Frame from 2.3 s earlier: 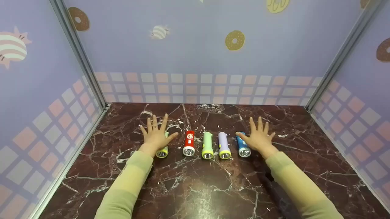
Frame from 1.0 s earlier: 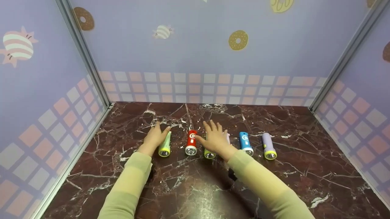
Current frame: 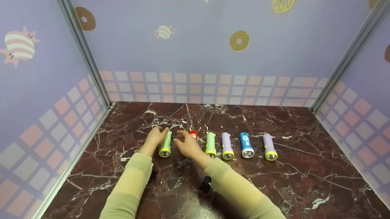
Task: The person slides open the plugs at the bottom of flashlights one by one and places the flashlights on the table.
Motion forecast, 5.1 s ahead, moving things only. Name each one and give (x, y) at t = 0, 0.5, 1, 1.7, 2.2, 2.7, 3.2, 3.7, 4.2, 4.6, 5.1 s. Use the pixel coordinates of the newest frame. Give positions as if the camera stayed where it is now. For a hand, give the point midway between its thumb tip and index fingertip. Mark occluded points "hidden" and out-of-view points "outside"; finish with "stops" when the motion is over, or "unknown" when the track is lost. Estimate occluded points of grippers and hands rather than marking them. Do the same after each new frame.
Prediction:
light green flashlight with yellow rim: (166, 144) (166, 144) (166, 144) (168, 143) (171, 139) (177, 136) (189, 136) (199, 138) (207, 141) (211, 145) (213, 146)
left hand: (162, 126) (162, 131) (164, 134) (165, 132) (168, 126) (173, 122) (186, 122) (196, 124) (204, 126) (209, 130) (210, 131)
right hand: (174, 133) (168, 143) (167, 145) (168, 143) (171, 140) (177, 136) (190, 136) (200, 138) (207, 140) (211, 141) (214, 140)

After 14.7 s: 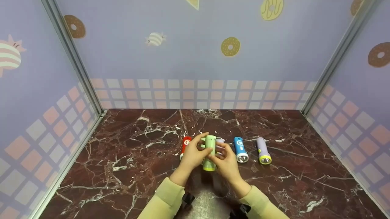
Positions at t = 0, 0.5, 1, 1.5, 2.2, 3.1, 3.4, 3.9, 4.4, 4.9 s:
light green flashlight with yellow rim: (210, 153) (208, 152) (203, 149) (203, 149) (198, 150) (181, 145) (176, 144) (168, 143) (165, 146) (162, 149)
left hand: (209, 139) (205, 137) (200, 134) (199, 135) (195, 136) (178, 132) (173, 131) (165, 130) (161, 133) (159, 136)
right hand: (209, 146) (210, 145) (206, 150) (204, 151) (200, 151) (183, 146) (177, 144) (169, 142) (166, 146) (164, 150)

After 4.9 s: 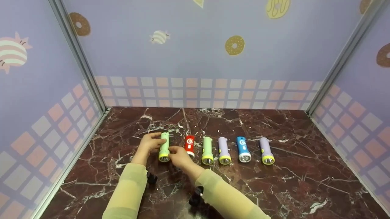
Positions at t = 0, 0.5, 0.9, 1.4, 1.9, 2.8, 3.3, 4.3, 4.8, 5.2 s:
left hand: (162, 134) (162, 137) (162, 138) (163, 138) (162, 138) (160, 135) (169, 126) (187, 139) stops
right hand: (167, 149) (166, 152) (166, 152) (166, 152) (166, 151) (171, 143) (183, 135) (187, 142) stops

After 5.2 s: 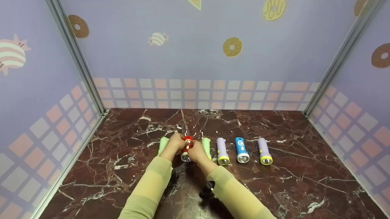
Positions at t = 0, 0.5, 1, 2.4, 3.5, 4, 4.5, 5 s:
red flashlight with white rim: (188, 149) (187, 145) (188, 141) (202, 146) (206, 149) (206, 150) (204, 152) (204, 152)
left hand: (185, 141) (184, 135) (185, 132) (197, 135) (203, 139) stops
right hand: (185, 145) (187, 141) (189, 138) (203, 141) (206, 145) stops

